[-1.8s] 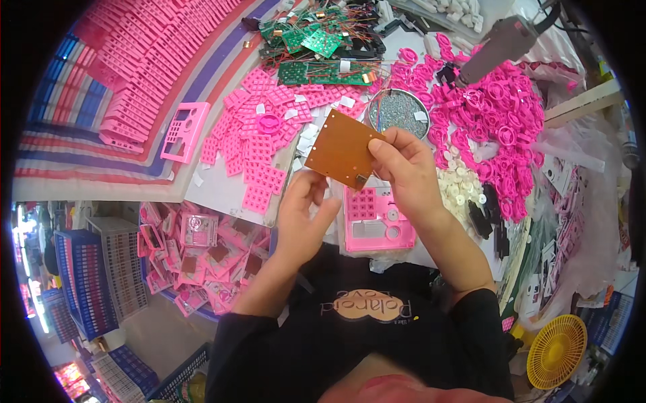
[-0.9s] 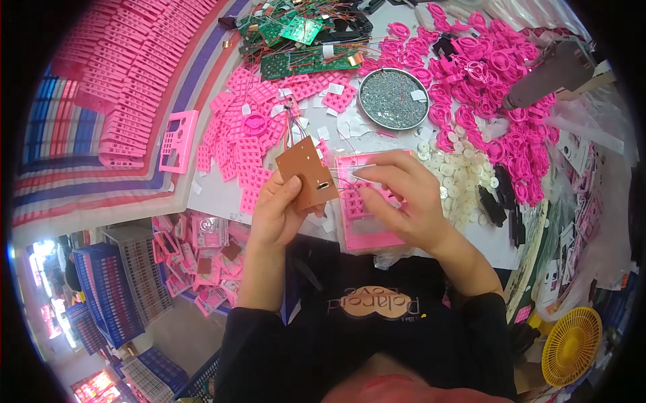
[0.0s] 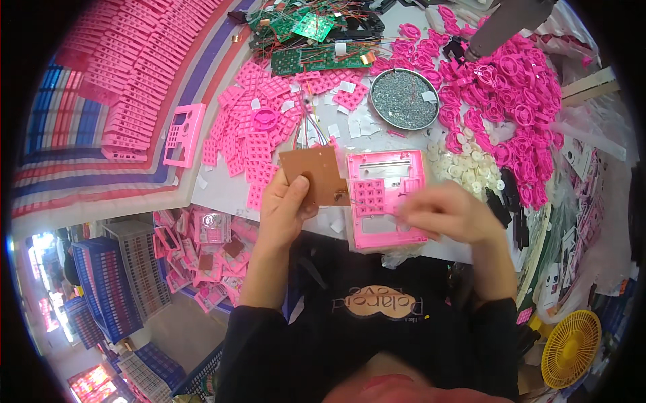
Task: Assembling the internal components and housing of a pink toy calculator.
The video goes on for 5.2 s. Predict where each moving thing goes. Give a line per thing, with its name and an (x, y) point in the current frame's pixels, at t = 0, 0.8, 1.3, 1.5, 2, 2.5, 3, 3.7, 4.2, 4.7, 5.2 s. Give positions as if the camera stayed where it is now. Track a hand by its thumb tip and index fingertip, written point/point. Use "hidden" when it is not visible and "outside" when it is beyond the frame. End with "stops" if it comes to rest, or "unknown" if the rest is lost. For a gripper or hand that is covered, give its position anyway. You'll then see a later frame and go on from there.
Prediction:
brown and green circuit board with wires: (314, 176) (382, 199) (377, 196) (375, 195) stops
gray electric screwdriver: (510, 20) (510, 20) (510, 20) (510, 20) (510, 20) (510, 20) (490, 186) (455, 216) (465, 174) (482, 175) (517, 191)
left hand: (301, 177)/(315, 158) (359, 274)/(361, 226) (351, 237)/(348, 211) (373, 242)/(372, 214) (382, 168)/(379, 160) (402, 88)/(395, 89) (404, 234)/(403, 228) (396, 231)/(396, 225) (385, 218)/(374, 217) (382, 215)/(379, 211) (402, 154)/(400, 142)
right hand: (412, 221)/(400, 223) (390, 197)/(383, 180) (384, 194)/(382, 175) (386, 189)/(383, 157) (381, 238)/(380, 195) (558, 132)/(579, 115) (486, 205)/(494, 157) (432, 250)/(446, 208) (402, 178)/(418, 158) (405, 194)/(416, 166) (453, 201)/(459, 166)

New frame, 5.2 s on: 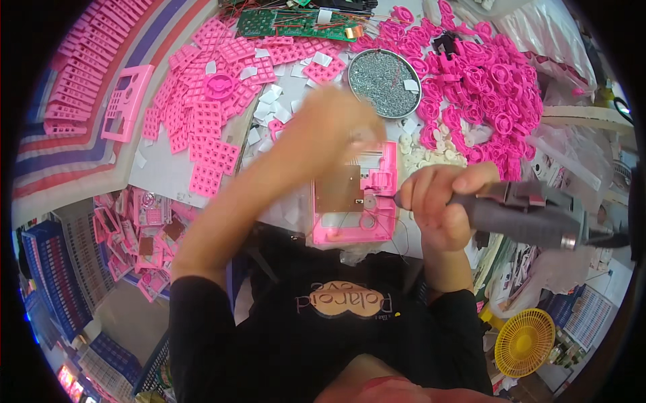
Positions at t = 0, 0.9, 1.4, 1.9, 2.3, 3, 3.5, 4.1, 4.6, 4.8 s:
gray electric screwdriver: (510, 215) (440, 232) (479, 247) (454, 176) (422, 173) (518, 102) stops
left hand: (370, 144)/(369, 131) (381, 83)/(371, 81) (331, 221)/(331, 216) (342, 238)/(333, 230) (337, 236)/(335, 235) (327, 207)/(327, 207) (322, 201)/(331, 192) (326, 206)/(327, 199) stops
right hand: (448, 220)/(454, 178) (340, 231)/(359, 211) (364, 265)/(380, 222) (334, 181)/(355, 158) (311, 179)/(328, 163) (343, 197)/(330, 182) (349, 203)/(344, 182) (349, 205)/(345, 185) (346, 203)/(346, 195) (345, 205)/(346, 197)

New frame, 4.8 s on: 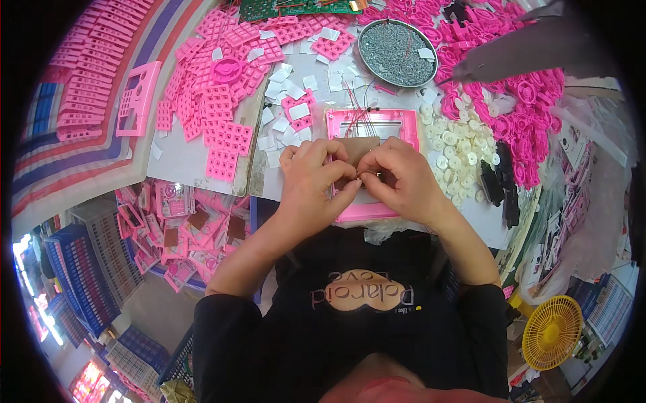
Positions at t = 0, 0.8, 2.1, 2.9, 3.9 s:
left hand: (350, 185)/(350, 178) (346, 187)/(347, 179) (352, 192)/(351, 186) (313, 204)/(324, 188) (351, 196)/(349, 182)
right hand: (367, 179)/(367, 171) (368, 175)/(368, 165) (366, 207)/(363, 195) (361, 223)/(350, 193) (403, 208)/(401, 201)

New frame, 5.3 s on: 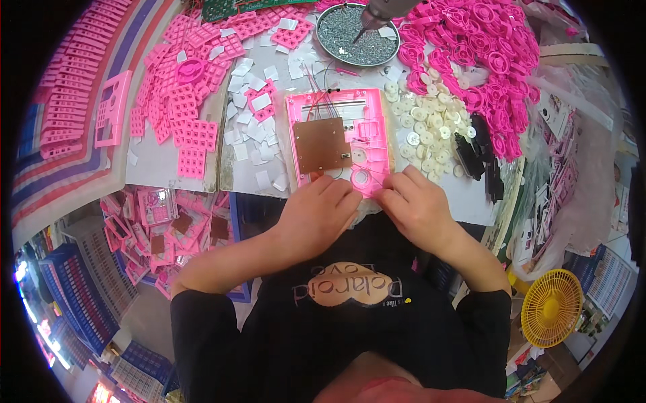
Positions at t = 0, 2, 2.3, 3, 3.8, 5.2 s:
left hand: (347, 211)/(353, 198) (326, 108)/(319, 92) (326, 94)/(320, 87) (323, 101)/(321, 92) (303, 100)/(312, 94) (339, 124)/(338, 119)
right hand: (388, 203)/(386, 194) (346, 101)/(348, 103) (336, 122)/(339, 115) (339, 170)/(321, 148) (358, 114)/(360, 109) (366, 145)/(360, 127)

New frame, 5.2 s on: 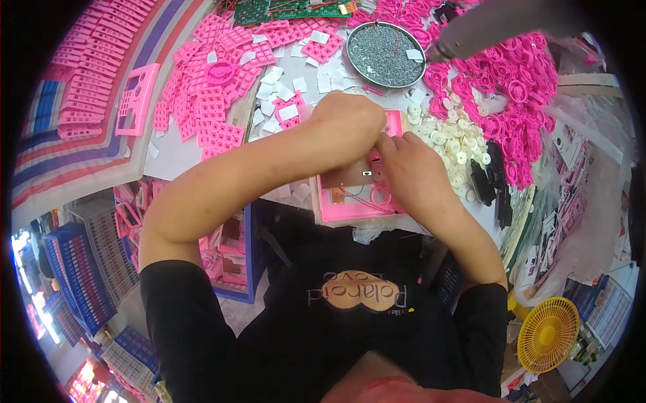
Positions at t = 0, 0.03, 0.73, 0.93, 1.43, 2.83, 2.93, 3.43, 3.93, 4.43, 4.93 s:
gray electric screwdriver: (500, 22) (500, 22) (500, 22) (500, 22) (500, 22) (446, 19) (450, 21) (455, 15) (469, 119) (470, 139) (514, 142)
left hand: (362, 141)/(361, 136) (361, 141)/(361, 135) (362, 137)/(360, 131) (365, 132)/(360, 127) (383, 77)/(363, 107) (380, 90)/(366, 14) (425, 63)/outside (494, 54)/outside (331, 176)/(339, 164) (341, 183)/(343, 170) (353, 162)/(348, 149)
right hand: (386, 164)/(382, 147) (385, 164)/(382, 147) (389, 168)/(379, 155) (389, 167)/(379, 156) (388, 166)/(381, 156) (388, 47)/(394, 32) (387, 50)/(394, 36) (388, 59)/(398, 45) (361, 134)/(377, 102) (352, 141)/(370, 125) (373, 143)/(392, 91)

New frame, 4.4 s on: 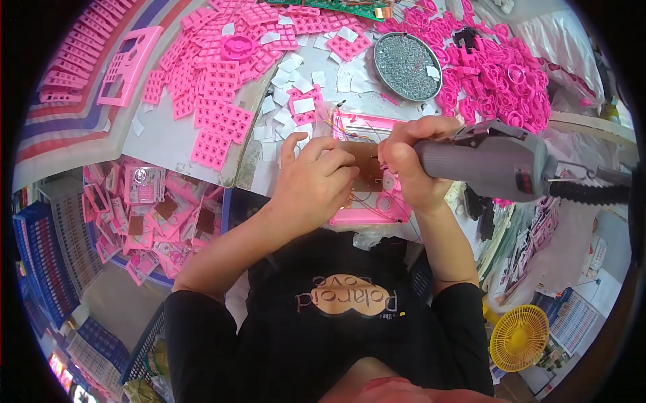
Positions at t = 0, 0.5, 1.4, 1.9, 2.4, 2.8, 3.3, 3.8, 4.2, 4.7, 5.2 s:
brown and green circuit board with wires: (363, 167) (363, 167) (363, 167) (363, 167) (363, 167) (363, 167) (363, 167) (363, 167) (358, 163) (370, 259) (353, 251)
gray electric screwdriver: (485, 163) (528, 175) (472, 163) (486, 172) (483, 173) (497, 210) (482, 218) (525, 218) (536, 68) stops
left hand: (346, 186)/(352, 173) (365, 167)/(364, 153) (320, 165)/(316, 162) (325, 165)/(323, 156) (336, 166)/(334, 152) (336, 178)/(334, 178) (342, 194)/(347, 180) (345, 190)/(345, 185) (328, 181)/(317, 171) (335, 186)/(328, 170) (334, 193)/(336, 182)
right hand: (382, 148)/(401, 135) (425, 159)/(449, 114) (348, 148)/(373, 121) (352, 152)/(379, 120) (344, 154)/(377, 128) (390, 202)/(417, 163) (372, 207)/(398, 177) (423, 217)/(443, 156) (363, 174)/(367, 136) (390, 264)/(383, 257) (363, 198)/(365, 191)

